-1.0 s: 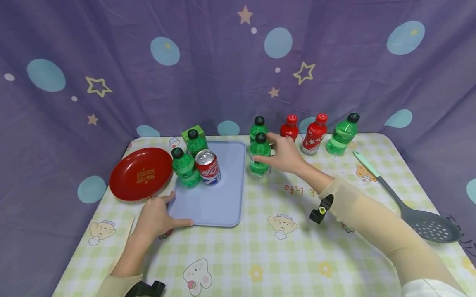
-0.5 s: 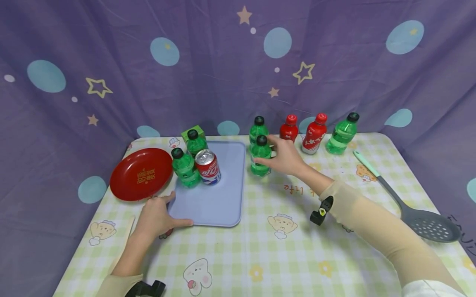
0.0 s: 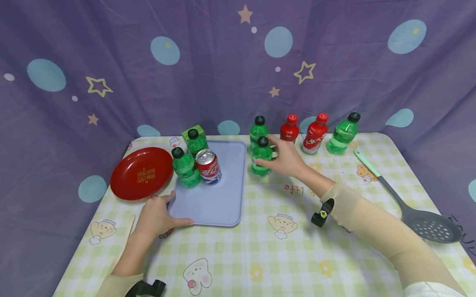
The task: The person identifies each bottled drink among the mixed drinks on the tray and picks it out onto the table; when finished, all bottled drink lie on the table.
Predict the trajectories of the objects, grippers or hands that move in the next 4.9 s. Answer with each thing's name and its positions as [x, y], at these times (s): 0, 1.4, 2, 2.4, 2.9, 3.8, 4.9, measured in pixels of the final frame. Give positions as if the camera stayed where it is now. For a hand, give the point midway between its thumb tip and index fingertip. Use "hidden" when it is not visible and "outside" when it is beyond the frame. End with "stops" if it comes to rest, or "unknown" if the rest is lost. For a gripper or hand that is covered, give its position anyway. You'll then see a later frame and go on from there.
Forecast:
green soda bottle with black cap: [197, 144] [197, 144] [197, 144] [197, 143] [196, 143] [200, 141] [239, 105]
right hand: [252, 150] [220, 122] [192, 132] [188, 135] [188, 138] [189, 134] [227, 90]

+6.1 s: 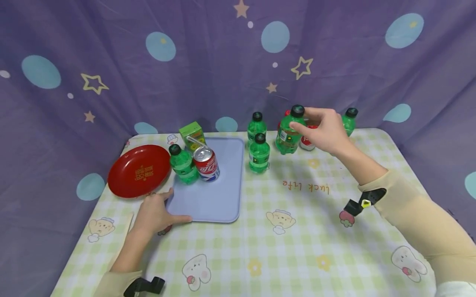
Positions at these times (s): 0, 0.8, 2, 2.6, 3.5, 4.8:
green soda bottle with black cap: [292, 130] [291, 152] stops
right hand: [287, 117] [287, 140] [288, 142] [272, 116] [206, 113] [164, 157]

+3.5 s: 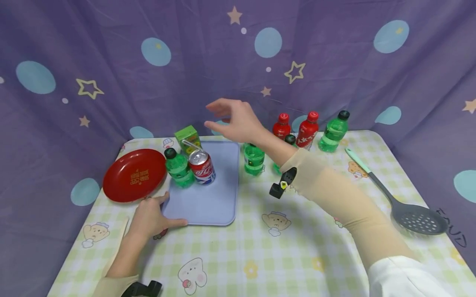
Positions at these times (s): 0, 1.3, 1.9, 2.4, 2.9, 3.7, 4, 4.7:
green soda bottle with black cap: [178, 168] [178, 168] [178, 168] [164, 145] [185, 123] [266, 114] [293, 112] [325, 121]
right hand: [200, 117] [160, 160] [162, 162] [150, 141] [171, 115] [254, 105] [283, 103] [318, 111]

